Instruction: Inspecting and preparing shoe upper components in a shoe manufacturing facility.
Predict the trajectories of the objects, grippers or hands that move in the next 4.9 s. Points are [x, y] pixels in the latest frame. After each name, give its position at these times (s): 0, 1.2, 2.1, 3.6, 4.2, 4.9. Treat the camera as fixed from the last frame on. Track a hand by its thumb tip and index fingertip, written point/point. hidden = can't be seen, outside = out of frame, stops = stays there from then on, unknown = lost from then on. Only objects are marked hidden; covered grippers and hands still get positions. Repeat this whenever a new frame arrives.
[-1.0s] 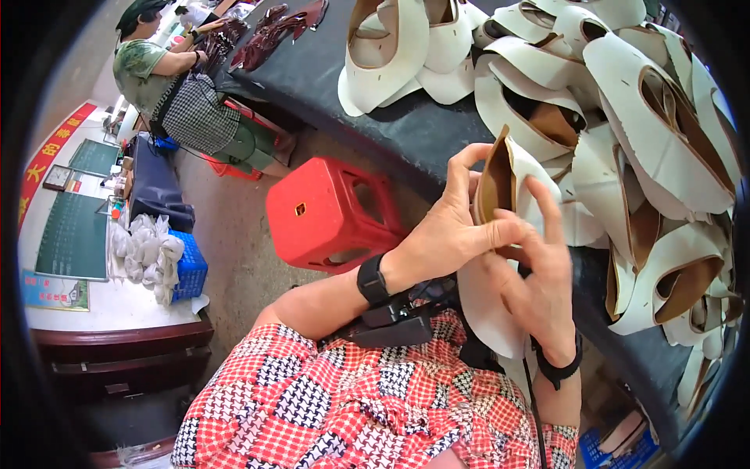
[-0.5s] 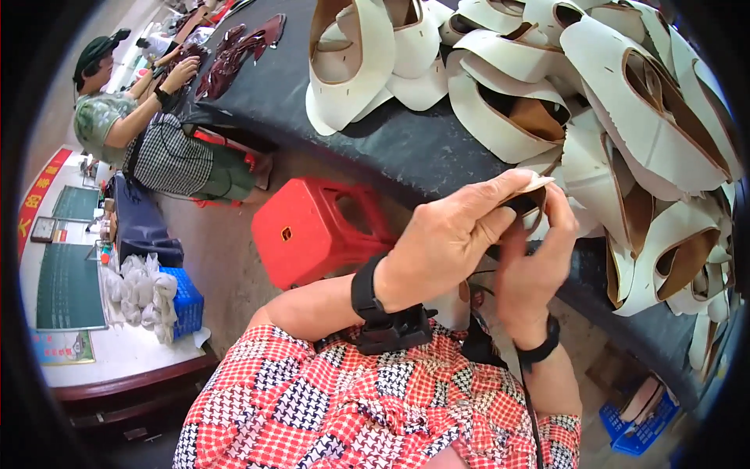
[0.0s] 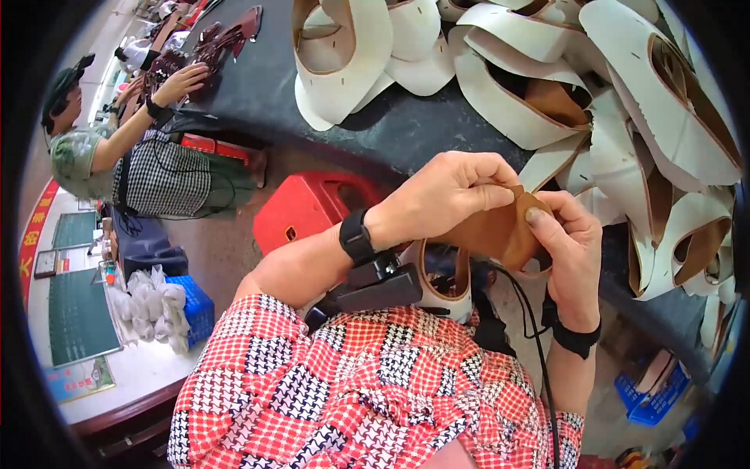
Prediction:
white shoe upper with tan lining: [495, 234] [496, 256] [512, 267] [501, 262] [466, 271] [504, 283]
left hand: [508, 197]/[516, 191] [502, 214]/[510, 208] [517, 227]/[515, 223] [486, 229]/[488, 220] [489, 229]/[493, 237] [504, 257]/[508, 249]
right hand: [535, 212]/[527, 202] [524, 226]/[520, 217] [534, 242]/[531, 233] [510, 269]/[539, 228] [506, 257]/[513, 225] [526, 271]/[538, 253]

